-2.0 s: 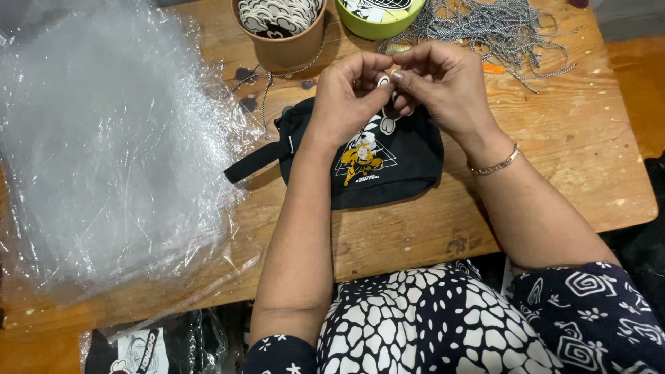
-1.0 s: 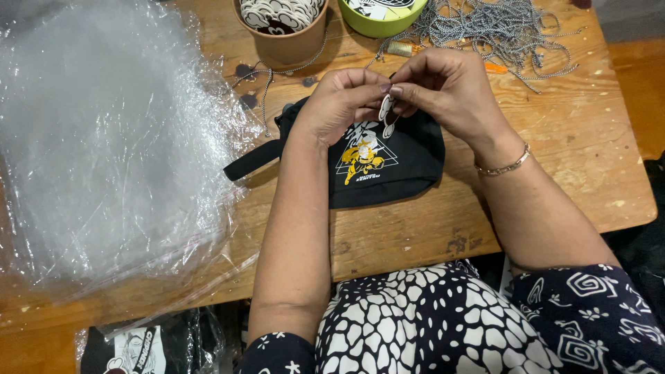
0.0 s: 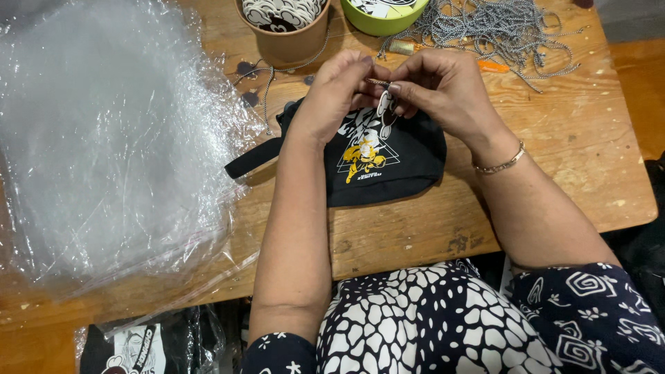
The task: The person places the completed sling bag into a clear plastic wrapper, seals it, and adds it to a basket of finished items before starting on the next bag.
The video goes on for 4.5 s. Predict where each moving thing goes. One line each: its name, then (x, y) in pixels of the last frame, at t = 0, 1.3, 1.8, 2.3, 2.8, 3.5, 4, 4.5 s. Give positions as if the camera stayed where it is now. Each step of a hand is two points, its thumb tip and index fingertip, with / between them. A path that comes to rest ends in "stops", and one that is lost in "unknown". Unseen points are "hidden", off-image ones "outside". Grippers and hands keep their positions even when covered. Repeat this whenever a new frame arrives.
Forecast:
black printed sling bag: (364, 152) (364, 152) (364, 152) (364, 152) (364, 152) (362, 146) (352, 145) (349, 145)
skull and crossbones tag: (387, 114) (387, 101) (397, 105) (400, 109) (420, 120) (505, 146) (432, 168) (420, 164)
grey tag string: (380, 82) (389, 71) (426, 60) (402, 76) (405, 68) (462, 97) (387, 132) hidden
left hand: (370, 61)/(377, 65) (380, 65)/(371, 73) (389, 73)/(377, 83) (393, 74)/(383, 83) (396, 59)/(387, 72) (389, 73)/(378, 75) (377, 90)/(363, 79) (381, 78)/(387, 78)
right hand: (387, 86)/(389, 82) (400, 84)/(406, 82) (413, 72)/(408, 76) (411, 63)/(399, 71) (406, 70)/(408, 69) (449, 101)/(459, 112) (390, 139)/(390, 142) (386, 136)/(388, 148)

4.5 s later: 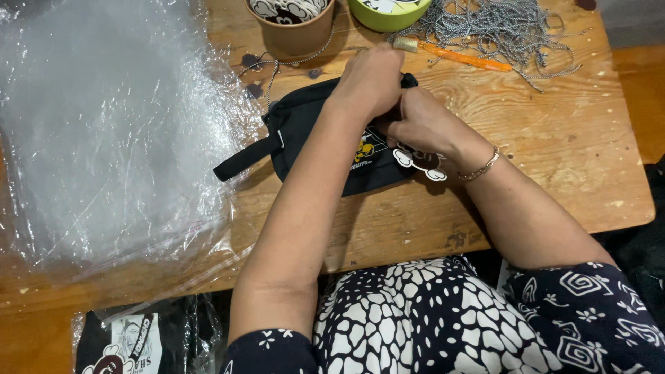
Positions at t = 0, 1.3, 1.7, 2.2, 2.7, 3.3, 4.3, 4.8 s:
left hand: (384, 73)/(391, 74) (384, 69)/(377, 75) (384, 66)/(376, 73) (366, 68)/(383, 70) (369, 71)/(380, 71) (377, 76)/(391, 71) (398, 68)/(381, 79) (389, 71)/(389, 59)
right hand: (389, 131)/(390, 142) (384, 125)/(380, 126) stops

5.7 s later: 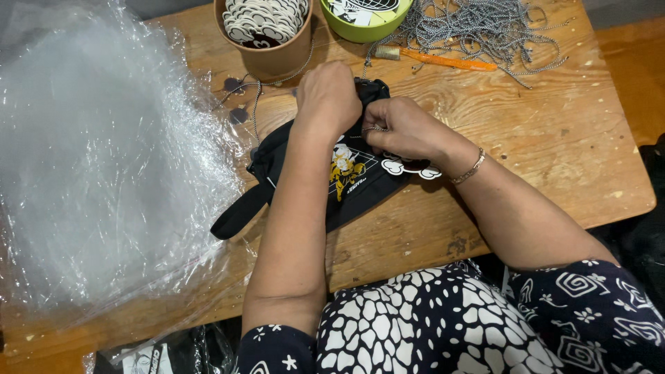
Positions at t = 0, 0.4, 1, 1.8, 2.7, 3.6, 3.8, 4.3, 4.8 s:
black printed sling bag: (341, 160) (340, 160) (342, 162) (351, 162) stops
skull and crossbones tag: (412, 162) (415, 158) (420, 157) (390, 132) (384, 132) (384, 132) (385, 131) (385, 130) (390, 130)
grey tag string: (375, 128) (374, 125) (374, 129) (380, 82) (376, 87) (375, 86) (376, 85) (376, 81) (381, 86)
left hand: (340, 98)/(343, 93) (335, 93)/(355, 94) (344, 93)/(359, 96) (361, 88)/(366, 94) (364, 87)/(368, 82) (364, 85)/(366, 76) (364, 87)/(368, 77) (361, 88)/(358, 94) (361, 97)/(364, 98)
right hand: (374, 138)/(369, 140) (371, 135)/(369, 137) (371, 134)/(368, 135) (377, 83)/(374, 87) (373, 90)/(375, 92) (372, 89)/(377, 95) (374, 89)/(378, 95) (383, 85)/(380, 87) (389, 81)/(385, 84)

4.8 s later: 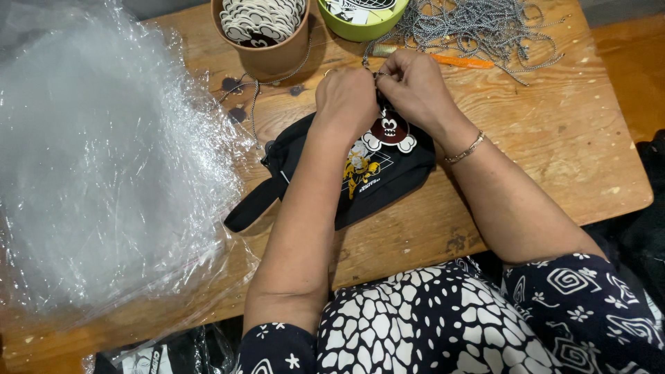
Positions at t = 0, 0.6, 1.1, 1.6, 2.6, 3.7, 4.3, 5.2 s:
grey tag string: (379, 85) (380, 85) (383, 86) (380, 80) (376, 82) (372, 76) stops
left hand: (359, 97)/(362, 98) (365, 88)/(361, 93) (367, 100)/(366, 99) (365, 81)/(369, 92) (359, 83)/(373, 79) (365, 74)/(368, 79) (356, 80)/(361, 73) (364, 83)/(369, 82)
right hand: (387, 80)/(383, 83) (387, 80)/(382, 83) (386, 82)/(382, 84) (386, 83)/(385, 83) (380, 87)/(382, 91) (372, 80)/(374, 85) (371, 82)/(368, 79) (369, 75)/(370, 80)

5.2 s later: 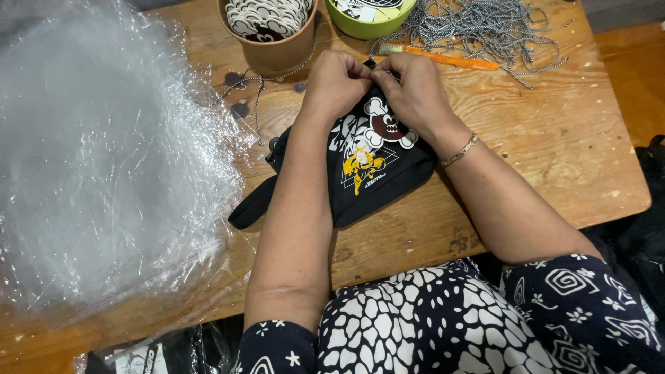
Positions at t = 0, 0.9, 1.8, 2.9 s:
left hand: (370, 81)/(375, 81) (364, 77)/(361, 89) (370, 73)/(366, 87) (369, 76)/(367, 88)

